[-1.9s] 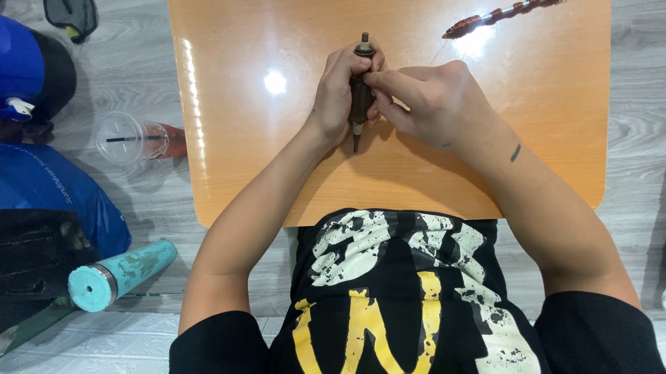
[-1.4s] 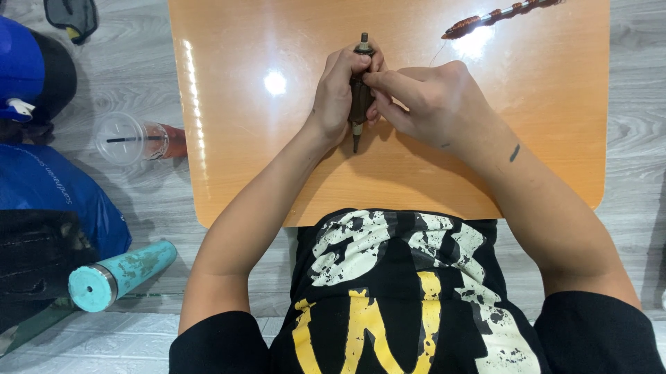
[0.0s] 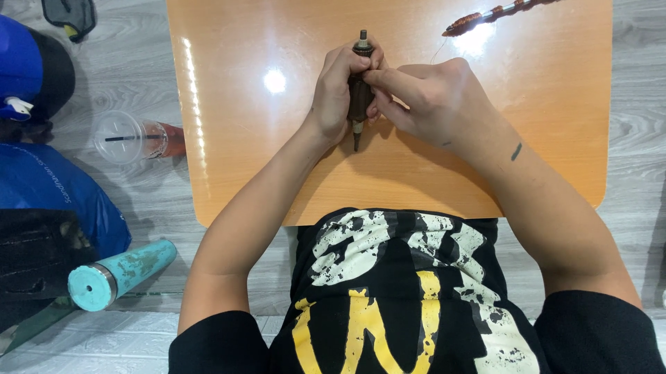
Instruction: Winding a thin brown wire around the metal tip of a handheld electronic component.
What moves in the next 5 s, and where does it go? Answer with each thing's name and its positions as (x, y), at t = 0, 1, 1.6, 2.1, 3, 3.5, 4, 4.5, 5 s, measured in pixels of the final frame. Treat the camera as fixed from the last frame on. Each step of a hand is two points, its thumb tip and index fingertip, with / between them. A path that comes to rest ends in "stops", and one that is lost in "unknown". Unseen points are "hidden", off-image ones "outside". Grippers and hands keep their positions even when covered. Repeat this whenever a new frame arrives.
thin brown copper wire: (436, 53) (437, 53) (437, 50) (392, 61) (398, 48) (401, 45) (401, 43) (396, 41) (390, 38)
left hand: (370, 62)/(375, 74) (369, 55)/(382, 60) (367, 50)/(378, 58) (376, 48)/(385, 64) (382, 66)/(387, 90) (373, 73)/(389, 86) (384, 72)/(388, 88) (373, 50)/(380, 69) (368, 49)/(375, 68)
right hand: (376, 88)/(371, 81) (383, 76)/(372, 71) (382, 71)/(375, 70) (406, 59)/(399, 58) (404, 36)/(408, 49) (410, 31)/(413, 45) (411, 29)/(411, 43) (400, 44)/(395, 9) (380, 38)/(382, 36)

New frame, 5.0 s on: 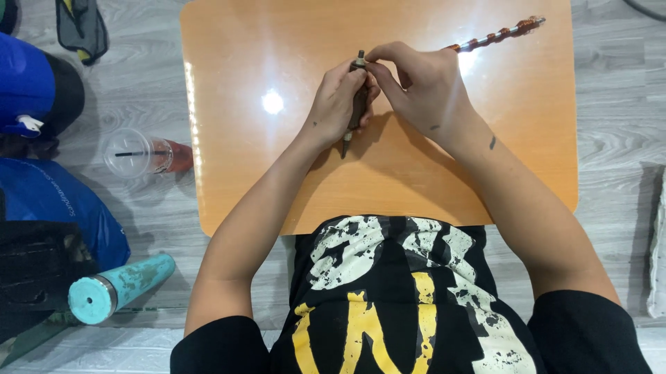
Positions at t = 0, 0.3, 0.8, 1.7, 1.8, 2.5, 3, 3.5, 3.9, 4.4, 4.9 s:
brown motor armature with metal shaft: (356, 104) (358, 105) (354, 103) (365, 106) (369, 108) (372, 112) (363, 106) (358, 103) stops
thin brown copper wire: (382, 63) (379, 61) (422, 70) (397, 70) (399, 66) (391, 57) hidden hidden hidden hidden hidden
left hand: (363, 72)/(369, 88) (366, 70)/(372, 87) (357, 62)/(369, 84) (371, 69)/(380, 88) (378, 71)/(383, 92) (383, 88)/(389, 95) (366, 67)/(373, 86) (357, 65)/(367, 81) (357, 63)/(373, 80) (346, 57)/(373, 80) (365, 65)/(364, 87)
right hand: (374, 62)/(375, 61) (380, 63)/(383, 61) (374, 77)/(370, 71) (383, 63)/(385, 63) (385, 60)/(389, 61) (396, 49)/(400, 55) (403, 62)/(383, 58) (387, 72)/(378, 72) (376, 80)/(371, 75) (372, 87)/(361, 81) (373, 89)/(358, 79)

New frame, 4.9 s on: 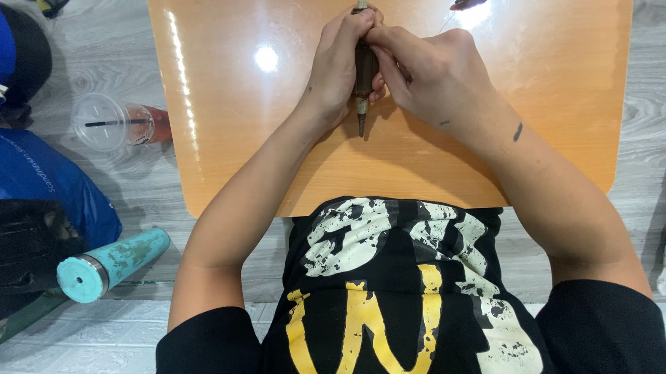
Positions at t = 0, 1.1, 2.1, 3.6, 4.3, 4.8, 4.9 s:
left hand: (374, 14)/(372, 44) (368, 25)/(374, 46) (365, 22)/(371, 49) (364, 36)/(369, 50) (368, 28)/(373, 47) (367, 23)/(373, 48) (369, 30)/(371, 49)
right hand: (383, 47)/(365, 34) (380, 52)/(365, 46) (376, 58)/(364, 45) (375, 58)/(361, 43) (377, 56)/(370, 50) stops

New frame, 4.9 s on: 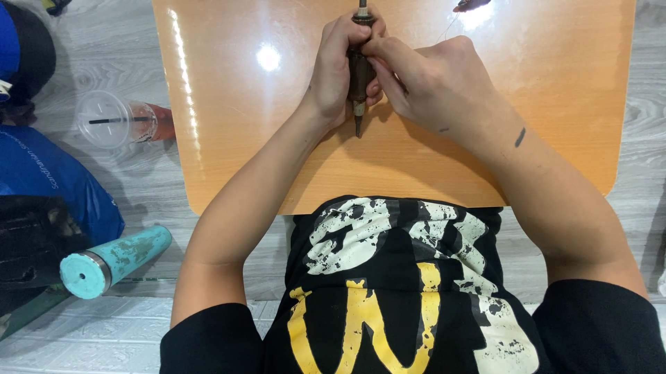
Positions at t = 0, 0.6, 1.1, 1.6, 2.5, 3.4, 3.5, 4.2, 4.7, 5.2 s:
brown motor armature with metal shaft: (360, 71) (364, 70) (364, 70) (367, 68) (373, 73) (377, 77) (377, 77) (376, 79) (374, 81) (372, 84)
thin brown copper wire: (448, 26) (454, 21) (405, 49) (410, 44) (420, 26) (426, 21) (426, 21) (425, 22) (421, 29) (420, 33)
left hand: (371, 31)/(373, 49) (373, 40)/(387, 40) (372, 42)/(384, 44) (375, 43)/(387, 45) (384, 51)/(391, 53) (388, 55)/(395, 57) (387, 56)/(394, 58) (393, 53)/(396, 61) (393, 48)/(384, 68) (390, 57)/(380, 74)
right hand: (379, 57)/(372, 48) (391, 46)/(380, 44) (398, 42)/(391, 45) (396, 33)/(395, 37) (407, 11)/(416, 27) (418, 12)/(418, 22) (417, 12)/(417, 22) (415, 14)/(416, 23) (410, 19)/(411, 29) (404, 22)/(408, 32)

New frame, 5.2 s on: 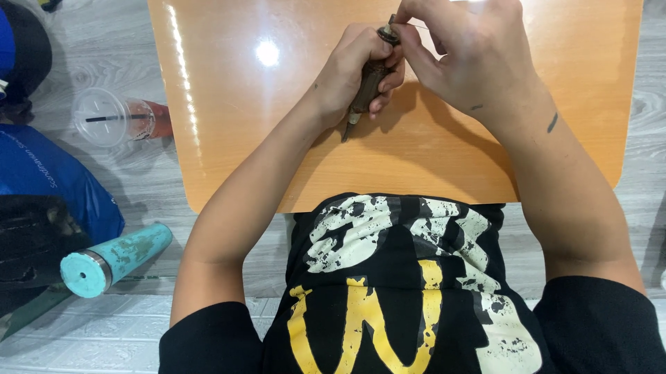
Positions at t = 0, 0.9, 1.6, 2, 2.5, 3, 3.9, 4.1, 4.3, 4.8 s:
left hand: (389, 52)/(379, 70) (387, 36)/(387, 66) (385, 45)/(389, 62) (381, 58)/(389, 61) (389, 51)/(391, 60) (394, 44)/(389, 60) (378, 18)/(383, 52) (378, 16)/(382, 51) (376, 14)/(386, 51) (374, 20)/(394, 61)
right hand: (403, 15)/(407, 26) (407, 16)/(406, 24) (410, 12)/(408, 21) (410, 13)/(408, 21) (412, 12)/(410, 21) (412, 11)/(411, 20) (405, 14)/(403, 25) (404, 21)/(402, 30) (401, 23)/(399, 33) (395, 32)/(397, 32)

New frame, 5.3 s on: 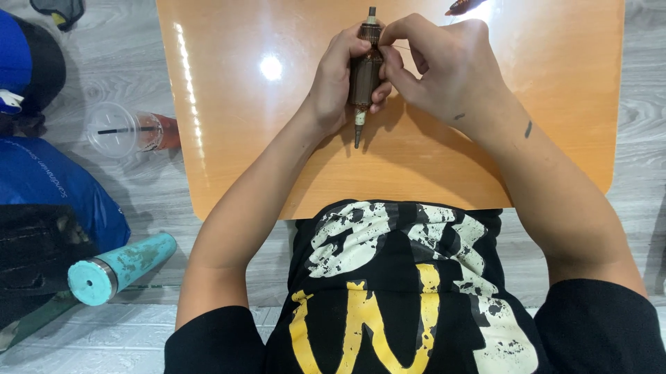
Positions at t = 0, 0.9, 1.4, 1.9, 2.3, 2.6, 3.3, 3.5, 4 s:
thin brown copper wire: (402, 47) (412, 44) (394, 51) (388, 54) (388, 53) (390, 54) (404, 56) (411, 50) (418, 38)
left hand: (369, 43)/(384, 59) (383, 42)/(389, 62) (373, 36)/(386, 55) (361, 28)/(376, 49) (363, 28)/(378, 49) (373, 40)/(379, 47) (375, 48)/(385, 48) (378, 50)/(388, 50) (380, 53)/(389, 58)
right hand: (392, 44)/(391, 46) (396, 29)/(385, 33) (388, 46)/(385, 47) (383, 55)/(378, 59) (382, 51)/(382, 61) (387, 48)/(378, 57) (390, 50)/(393, 53) (396, 43)/(395, 49) (394, 30)/(404, 40)

